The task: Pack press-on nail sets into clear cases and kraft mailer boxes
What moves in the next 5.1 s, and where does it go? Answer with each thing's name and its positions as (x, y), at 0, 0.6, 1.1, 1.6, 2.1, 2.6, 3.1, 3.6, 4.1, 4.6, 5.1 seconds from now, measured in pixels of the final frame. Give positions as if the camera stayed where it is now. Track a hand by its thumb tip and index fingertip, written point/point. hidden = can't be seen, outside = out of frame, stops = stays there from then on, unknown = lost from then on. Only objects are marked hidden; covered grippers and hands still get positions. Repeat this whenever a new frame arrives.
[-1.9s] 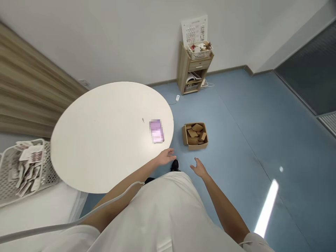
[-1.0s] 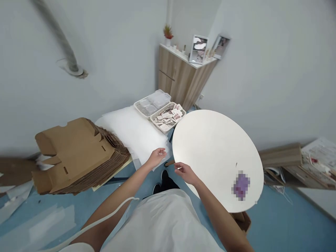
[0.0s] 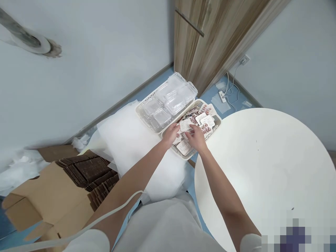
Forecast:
white card of purple press-on nails: (185, 126) (183, 135) (181, 203) outside outside outside outside (238, 212) (215, 191) (212, 184) (212, 182)
left hand: (179, 125)/(178, 124) (179, 135)/(177, 130) (175, 191)/(178, 178) (212, 244)/(213, 218) outside/(257, 247) (267, 248)/(257, 225) (253, 242)/(248, 217) (226, 212)/(225, 194) (206, 193)/(208, 186) (205, 189)/(206, 177) (204, 187)/(207, 176)
right hand: (186, 132)/(188, 125) (189, 139)/(189, 134) (189, 207)/(191, 192) outside/(223, 244) outside outside outside/(274, 242) (234, 221)/(242, 205) (213, 199)/(218, 186) (211, 194)/(214, 184) (210, 194)/(213, 185)

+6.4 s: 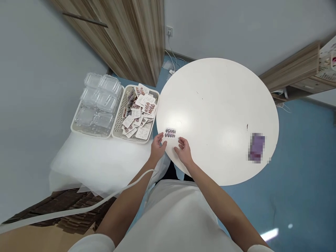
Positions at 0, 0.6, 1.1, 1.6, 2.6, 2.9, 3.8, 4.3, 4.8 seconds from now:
clear hinged plastic case: hidden hidden hidden hidden (85, 117) (80, 119) (170, 202) (225, 190) (233, 172)
left hand: (167, 141)/(164, 133) (170, 167)/(165, 157) (152, 204)/(148, 188) (100, 202)/(99, 181) (89, 129)/(85, 118) (82, 132)/(74, 119) (163, 211)/(157, 194) (221, 197)/(214, 182) (232, 178)/(224, 170)
right hand: (176, 147)/(180, 138) (196, 172)/(195, 160) (190, 180)/(186, 167) (139, 176)/(133, 168) (94, 122)/(90, 112) (93, 124)/(90, 114) (186, 199)/(184, 186) (236, 192)/(231, 178) (245, 178)/(242, 169)

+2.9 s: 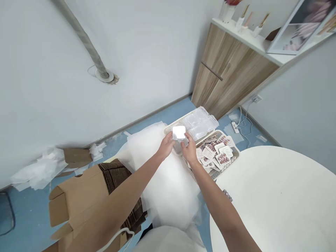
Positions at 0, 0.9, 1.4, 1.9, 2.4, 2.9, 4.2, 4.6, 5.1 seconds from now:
clear hinged plastic case: (179, 133) outside outside outside outside outside outside outside outside
left hand: (175, 143)/(176, 131) outside outside outside outside outside outside outside outside
right hand: (183, 142)/(185, 133) outside outside outside outside outside outside outside outside

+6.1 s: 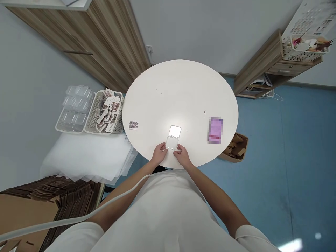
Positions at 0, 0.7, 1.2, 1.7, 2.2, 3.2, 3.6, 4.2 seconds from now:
white card of purple press-on nails: (133, 125) (133, 125) (133, 125) (133, 126) (134, 126) (161, 143) (173, 141) (173, 138)
left hand: (166, 150)/(165, 143) (166, 149)/(164, 142) (130, 141)/(130, 135) (131, 132)/(131, 121) (130, 131)/(132, 122) (155, 147)/(159, 137) (168, 145)/(170, 135) (168, 144)/(170, 133)
right hand: (175, 153)/(177, 144) (177, 148)/(182, 139) (164, 146)/(169, 136) (139, 132)/(143, 124) (139, 131)/(141, 123) (166, 150)/(168, 139) (178, 147)/(179, 136) (178, 146)/(178, 136)

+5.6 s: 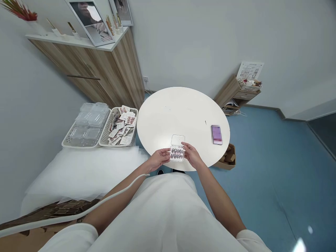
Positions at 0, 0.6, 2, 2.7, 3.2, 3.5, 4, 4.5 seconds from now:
white card of purple press-on nails: (177, 154) (177, 155) (184, 146) (157, 140) (148, 135) (147, 133) stops
clear hinged plastic case: (177, 148) (177, 155) (185, 145) (157, 139) (147, 134) stops
left hand: (171, 157)/(172, 150) (170, 157)/(172, 151) (182, 151)/(179, 157) (156, 144)/(152, 139) (148, 138)/(143, 135) (147, 137)/(142, 133) (148, 139)/(140, 134) (150, 158)/(142, 155)
right hand: (185, 146)/(182, 144) (188, 151)/(183, 147) (190, 149)/(190, 144) (161, 140)/(163, 139) (152, 136)/(153, 134) (151, 136)/(153, 132) (150, 139)/(154, 131) (164, 158)/(163, 148)

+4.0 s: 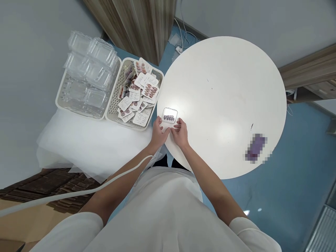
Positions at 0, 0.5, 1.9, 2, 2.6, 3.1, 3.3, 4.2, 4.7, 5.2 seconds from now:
white foam wrapping sheet: (93, 143) (93, 143) (93, 143) (93, 143) (97, 146) (96, 151) (97, 161) (201, 180) (216, 149) (213, 142)
left hand: (169, 129)/(160, 117) (167, 157)/(158, 147) (128, 177)/(124, 166) (126, 171)/(122, 161) (115, 150)/(112, 145) (115, 161)/(108, 155) (119, 175)/(112, 166) (187, 170)/(181, 154) (200, 146)/(193, 135) (200, 140)/(196, 130)
right hand: (172, 129)/(179, 119) (184, 162)/(186, 148) (134, 168)/(132, 159) (128, 161)/(126, 151) (109, 145)/(111, 143) (111, 140)/(109, 130) (121, 148)/(117, 142) (222, 198)/(223, 185) (232, 166)/(230, 159) (225, 158)/(226, 151)

